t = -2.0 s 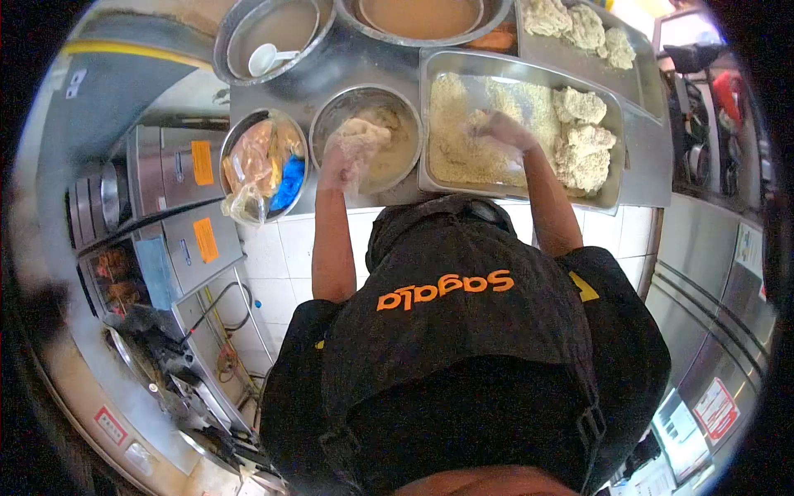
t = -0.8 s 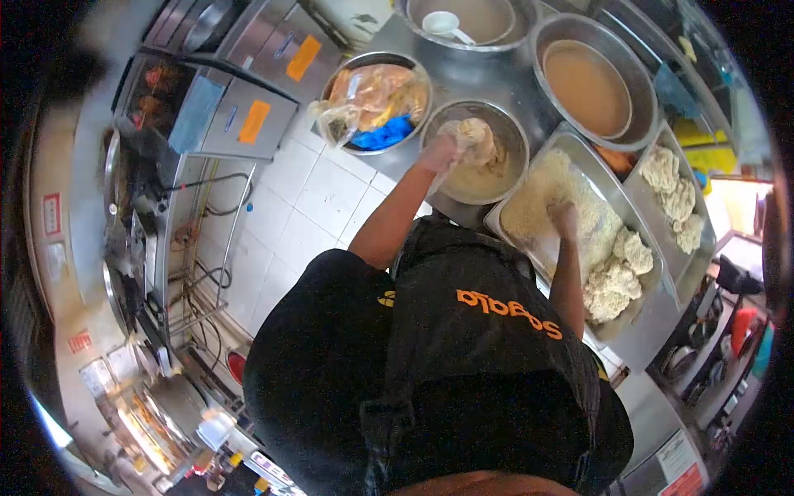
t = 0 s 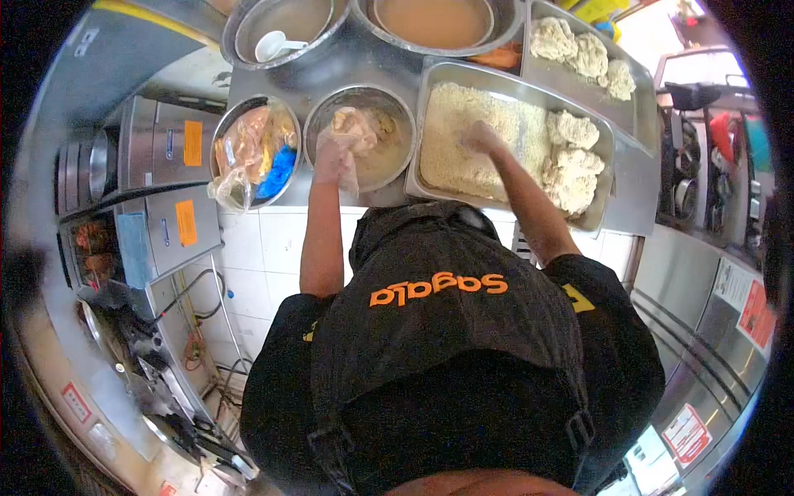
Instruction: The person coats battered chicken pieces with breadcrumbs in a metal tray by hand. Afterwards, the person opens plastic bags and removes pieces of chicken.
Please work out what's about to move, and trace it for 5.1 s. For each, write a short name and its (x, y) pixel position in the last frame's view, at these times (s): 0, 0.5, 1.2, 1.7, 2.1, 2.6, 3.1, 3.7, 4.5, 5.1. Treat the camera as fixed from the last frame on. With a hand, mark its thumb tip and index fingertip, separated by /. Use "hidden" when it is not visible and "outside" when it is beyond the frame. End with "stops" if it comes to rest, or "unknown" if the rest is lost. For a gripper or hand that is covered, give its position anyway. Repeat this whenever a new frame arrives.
breaded chicken piece: (469, 131) (475, 122) (496, 125) (496, 125) (494, 120) (491, 120) (578, 162) stops
battered chicken piece: (355, 128) (363, 136) (360, 141) (359, 134) (355, 137) (361, 135) (353, 131) (346, 130) (451, 112) (469, 130)
left hand: (350, 137)/(348, 128) (340, 125)/(353, 123) (345, 123)/(360, 127) (352, 140)/(357, 134) (353, 129)/(361, 125) (364, 149)/(365, 133) (360, 142)/(358, 130) (349, 135)/(345, 124) (437, 114)/(443, 100) (346, 124)/(342, 116)
right hand: (460, 134)/(468, 131) (463, 128)/(471, 122) (484, 163)/(491, 157) (456, 135)/(452, 131) (481, 113)/(489, 111) (478, 121)/(495, 114) (569, 162)/(573, 162) (512, 128)/(516, 120) (499, 120)/(506, 113) (490, 133)/(488, 132)

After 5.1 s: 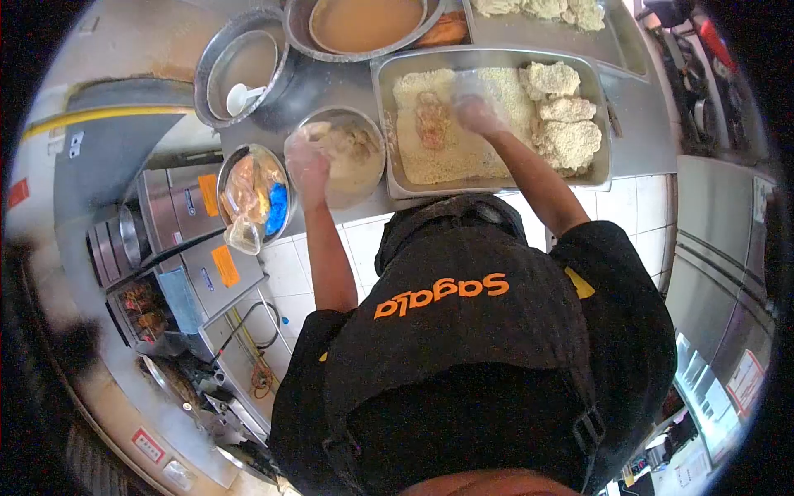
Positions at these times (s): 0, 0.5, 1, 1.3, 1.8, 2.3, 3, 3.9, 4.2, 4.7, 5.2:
battered chicken piece: (431, 120) (431, 120) (431, 120) (428, 113) (425, 103) (421, 112) (431, 128) (438, 109) (436, 113) (449, 107) (431, 115)
battered chicken piece: hidden hidden (357, 138) (339, 148) (328, 151) (318, 141) (342, 157) (331, 153) stops
left hand: (316, 150)/(311, 144) (361, 151)/(356, 152) (359, 152)/(356, 139) (340, 153)/(343, 149) (316, 144)/(329, 138) (318, 141)/(321, 125) (327, 160)/(338, 150) (332, 158)/(334, 154) (329, 159)/(331, 156) (319, 137)/(326, 142) (321, 154)/(331, 146)
right hand: (462, 111)/(461, 110) (433, 162)/(437, 163) (422, 140)/(412, 136) (449, 90)/(449, 86) (409, 104)/(416, 91) (403, 108)/(416, 85) (426, 135)/(426, 126) (399, 153)/(398, 148) (429, 118)/(435, 108) (446, 87)/(452, 87) (432, 119)/(429, 109)

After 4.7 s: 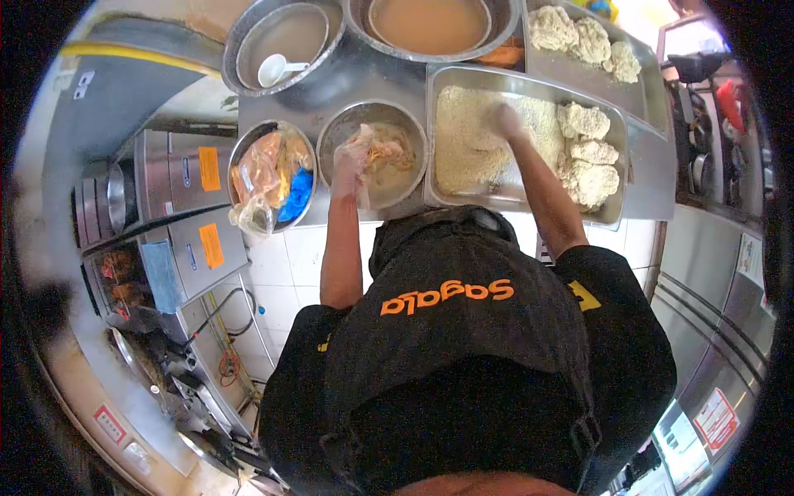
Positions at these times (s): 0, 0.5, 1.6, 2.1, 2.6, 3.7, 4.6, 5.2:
battered chicken piece: (488, 126) (473, 131) (482, 115) (478, 112) (468, 114) (483, 112) (487, 128) (588, 121)
left hand: (370, 129)/(373, 136) (370, 147)/(379, 142) (375, 138)/(380, 131) (373, 146)/(376, 145) (372, 153)/(375, 149) (365, 141)/(375, 136) (377, 136)/(390, 133) (381, 140)/(389, 138)
right hand: (490, 107)/(493, 108) (474, 135)/(471, 125) (446, 154)/(440, 156) (477, 96)/(482, 95) (466, 118)/(468, 107) (457, 137)/(452, 126) (488, 131)/(496, 126) (600, 122)/(603, 126)

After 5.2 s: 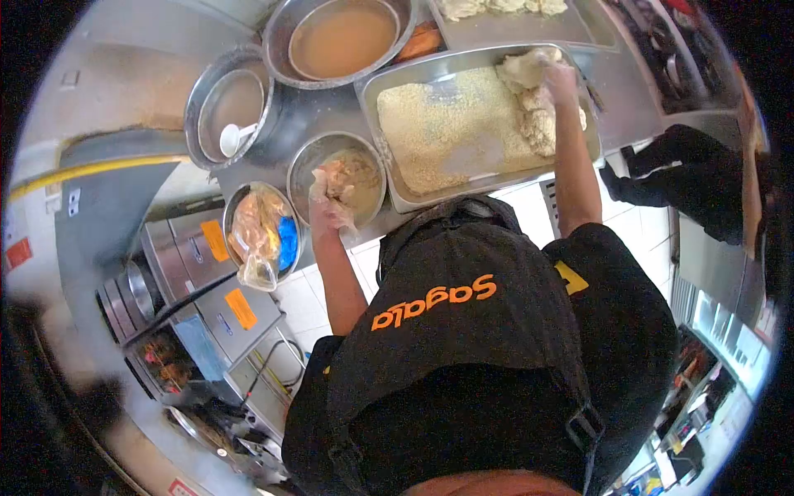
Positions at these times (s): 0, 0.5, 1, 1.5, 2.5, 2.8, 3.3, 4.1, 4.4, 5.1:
battered chicken piece: (334, 177) (316, 183) (315, 180) (419, 112) (418, 118) (418, 118) hidden hidden hidden (409, 133)
battered chicken piece: hidden hidden hidden hidden hidden (360, 159) (341, 163) (322, 176) (325, 178) (317, 176)
left hand: (327, 171)/(336, 166) (327, 190)/(327, 183) (312, 192)/(303, 183) (405, 126)/(402, 115) (367, 170)/(365, 171) (374, 178)/(367, 163) (339, 178)/(331, 174) (322, 175)/(320, 165) (333, 182)/(330, 173) (297, 171)/(310, 166)
right hand: (540, 63)/(546, 66) (413, 102)/(414, 95) (424, 123)/(420, 107) (474, 93)/(478, 90) (416, 168)/(413, 165) (408, 172)/(394, 164) (419, 109)/(413, 107) (390, 141)/(393, 140) (425, 174)/(427, 172) (405, 144)/(399, 134)

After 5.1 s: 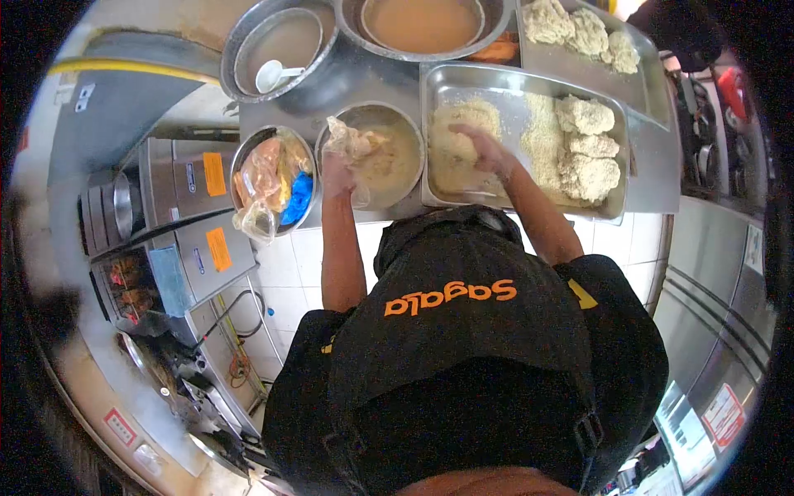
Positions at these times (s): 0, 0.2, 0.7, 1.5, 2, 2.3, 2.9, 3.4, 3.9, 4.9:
battered chicken piece: (465, 134) (463, 113) (462, 136) (473, 148) (476, 144) (491, 131) (489, 125) (488, 123) (501, 134) (593, 146)
left hand: (342, 132)/(356, 131) (348, 136)/(357, 130) (354, 150)/(351, 142) (358, 141)/(359, 129) (353, 149)/(358, 140) (347, 145)/(358, 140) (353, 144)/(367, 138) (360, 153)/(368, 144) (359, 160)/(363, 155) (345, 161)/(340, 151)
right hand: (460, 143)/(453, 130) (459, 112)/(464, 105) (448, 131)/(455, 118) (455, 141)/(468, 115) (480, 153)/(480, 136) (496, 160)/(500, 146) (458, 158)/(457, 141) (485, 122)/(488, 121) (499, 141)/(504, 133) (485, 132)/(488, 124)

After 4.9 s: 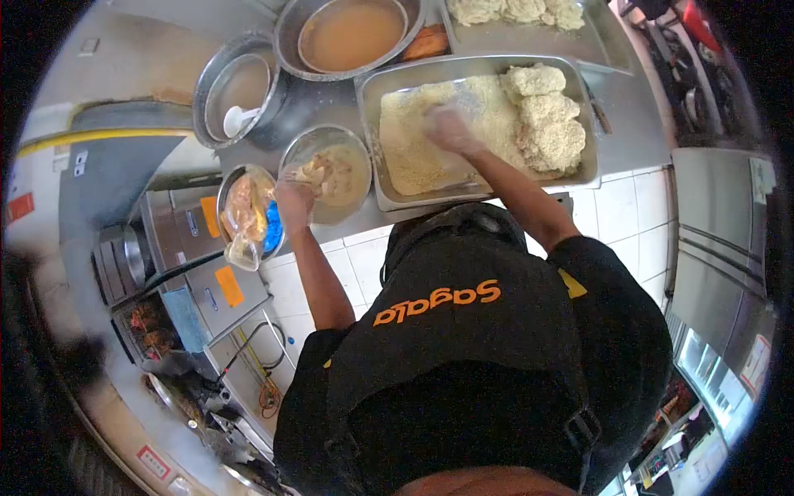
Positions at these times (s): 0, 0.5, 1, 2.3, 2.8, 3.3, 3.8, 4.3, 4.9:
battered chicken piece: (311, 172) (310, 165) (416, 117) (415, 128) hidden hidden hidden hidden hidden
left hand: (300, 184)/(295, 176) (301, 180)/(296, 172) (404, 125)/(407, 117) (358, 172)/(359, 170) (328, 181)/(327, 175) (350, 165)/(340, 157) (333, 170)/(329, 168) (349, 169)/(346, 160) (322, 171)/(323, 167)
right hand: (428, 127)/(432, 118) (429, 135)/(427, 123) (477, 111)/(477, 110) (408, 182)/(394, 166) (401, 123)/(404, 128) (390, 103)/(393, 100) (412, 168)/(421, 166) (388, 169)/(385, 164) (402, 115)/(416, 103)

